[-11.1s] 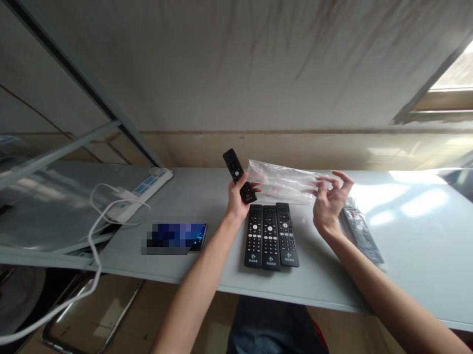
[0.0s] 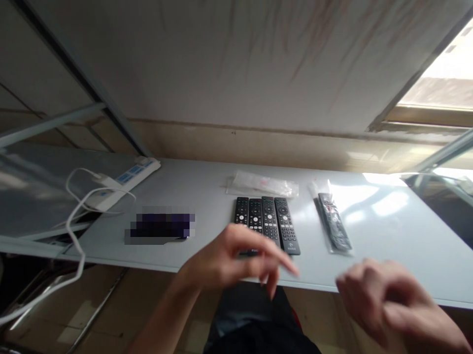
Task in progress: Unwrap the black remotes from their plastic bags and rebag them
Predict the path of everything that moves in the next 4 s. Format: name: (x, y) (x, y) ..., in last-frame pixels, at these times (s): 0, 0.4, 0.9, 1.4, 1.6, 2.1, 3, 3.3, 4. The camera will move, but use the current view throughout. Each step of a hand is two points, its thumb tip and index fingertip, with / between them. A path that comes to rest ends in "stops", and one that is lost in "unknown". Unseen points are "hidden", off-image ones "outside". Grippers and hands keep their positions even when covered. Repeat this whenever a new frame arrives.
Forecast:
clear plastic bag: (263, 184) (263, 184) (263, 184) (264, 187) (262, 189) (267, 187) (263, 188) (264, 193) (270, 194)
left hand: (277, 273)/(288, 281) (258, 188)/(263, 188) (255, 189)/(259, 189) (255, 187)/(257, 188) (255, 187)/(258, 188) (241, 178)/(244, 178) (250, 184)/(263, 168) (245, 184)/(253, 181) (241, 184)/(254, 162)
right hand: (379, 303)/(360, 307) (299, 188)/(294, 184) (310, 198)/(310, 187) (286, 194)/(283, 177) (282, 202)/(277, 189) (285, 201)/(277, 190) (281, 208)/(270, 191) (275, 214)/(270, 192) (292, 200)/(288, 202)

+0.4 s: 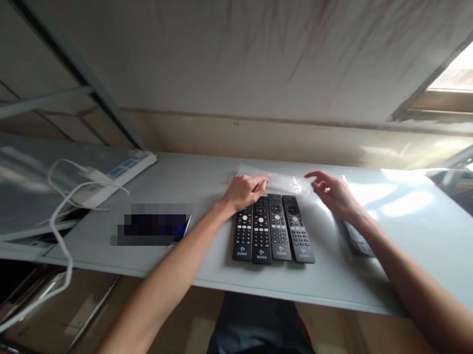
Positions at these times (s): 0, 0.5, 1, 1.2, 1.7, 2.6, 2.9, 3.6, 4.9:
clear plastic bag: (275, 181) (275, 181) (271, 183) (269, 185) (275, 182) (270, 184) (271, 189) (279, 191) (299, 181)
left hand: (264, 184)/(268, 184) (261, 186)/(264, 185) (260, 183)/(263, 184) (261, 183)/(263, 184) (245, 172)/(248, 172) (255, 179)/(270, 161) (249, 180)/(258, 176) (245, 179)/(260, 154) (259, 180)/(264, 175)
right hand: (311, 185)/(304, 180) (323, 196)/(323, 184) (295, 191)/(291, 172) (290, 200)/(284, 186) (294, 199)/(285, 187) (292, 207)/(279, 187) (283, 214)/(280, 188) (305, 198)/(300, 200) (333, 175)/(337, 182)

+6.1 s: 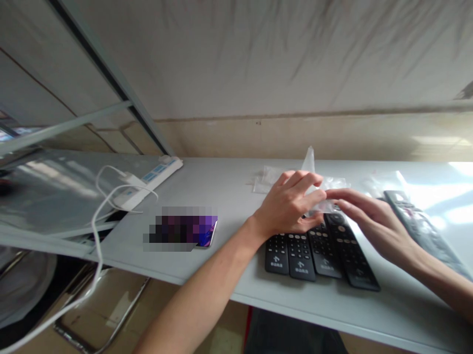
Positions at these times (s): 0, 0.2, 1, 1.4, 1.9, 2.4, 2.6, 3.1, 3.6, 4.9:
clear plastic bag: (314, 184) (328, 193) (304, 186) (302, 189) (292, 190) (281, 196) (283, 195) (296, 188) (278, 192) (276, 190)
left hand: (321, 207)/(321, 200) (315, 200)/(326, 181) (270, 184)/(304, 159) (306, 193)/(328, 175) (313, 197)/(325, 182) (315, 195)/(315, 198) (321, 202)/(314, 204) (283, 191)/(321, 176) (311, 204)/(315, 202) (310, 205)/(317, 203)
right hand: (335, 203)/(321, 198) (350, 191)/(345, 200) (337, 197)/(338, 181) (336, 198)/(338, 188) (339, 202)/(341, 184) (329, 214)/(326, 212) (329, 213)/(328, 211) (341, 209)/(333, 206) (329, 223)/(313, 215) (322, 228)/(300, 215)

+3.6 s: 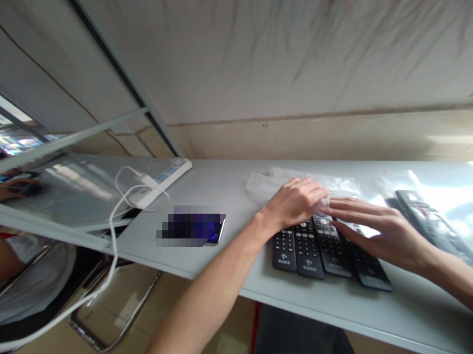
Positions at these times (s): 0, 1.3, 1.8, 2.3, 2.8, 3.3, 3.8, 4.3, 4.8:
clear plastic bag: (285, 191) (283, 189) (280, 188) (277, 188) (275, 188) (272, 188) stops
black remote in a plastic bag: (432, 225) (432, 225) (432, 225) (446, 225) (438, 226) (425, 231) (429, 227) (433, 223) (458, 238)
left hand: (319, 203)/(323, 201) (318, 204)/(325, 202) (317, 201)/(326, 195) (312, 201)/(322, 195) (311, 201)/(318, 196) (308, 199)/(313, 197) (309, 201)/(315, 198) (308, 201)/(313, 198) (307, 200)/(312, 196)
right hand: (337, 221)/(320, 211) (330, 226)/(307, 212) (428, 224)/(434, 210) (450, 238)/(465, 218) (450, 238)/(457, 222) (445, 241)/(442, 227) unknown

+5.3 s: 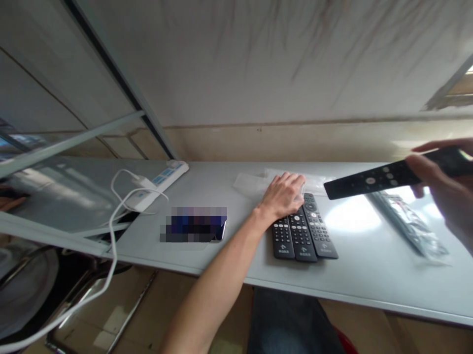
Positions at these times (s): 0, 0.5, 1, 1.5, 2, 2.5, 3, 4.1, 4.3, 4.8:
black remote control: (395, 175) (332, 189) (334, 184) (305, 192) (322, 183) (323, 183) (291, 189) (319, 182) (337, 179) (362, 184)
clear plastic bag: (266, 186) (258, 184) (260, 185) (264, 185) (291, 187) (291, 187) (291, 189) (326, 180) (348, 171) (360, 174)
left hand: (299, 195)/(303, 187) (288, 185)/(293, 182) (298, 191)/(298, 183) (299, 192)/(301, 186) (299, 191)/(304, 171) (298, 189)/(296, 183) (301, 190)/(300, 185) (303, 189)/(309, 167) (315, 198)/(325, 170) (313, 194)/(322, 172)
right hand: (401, 160)/(411, 157) (347, 177)/(352, 181) (356, 174)/(357, 178) (321, 186)/(320, 185) (342, 172)/(357, 172) (343, 171)/(357, 172) (329, 182)/(322, 187) (327, 182)/(318, 187) (340, 173)/(336, 176) (359, 168)/(362, 165)

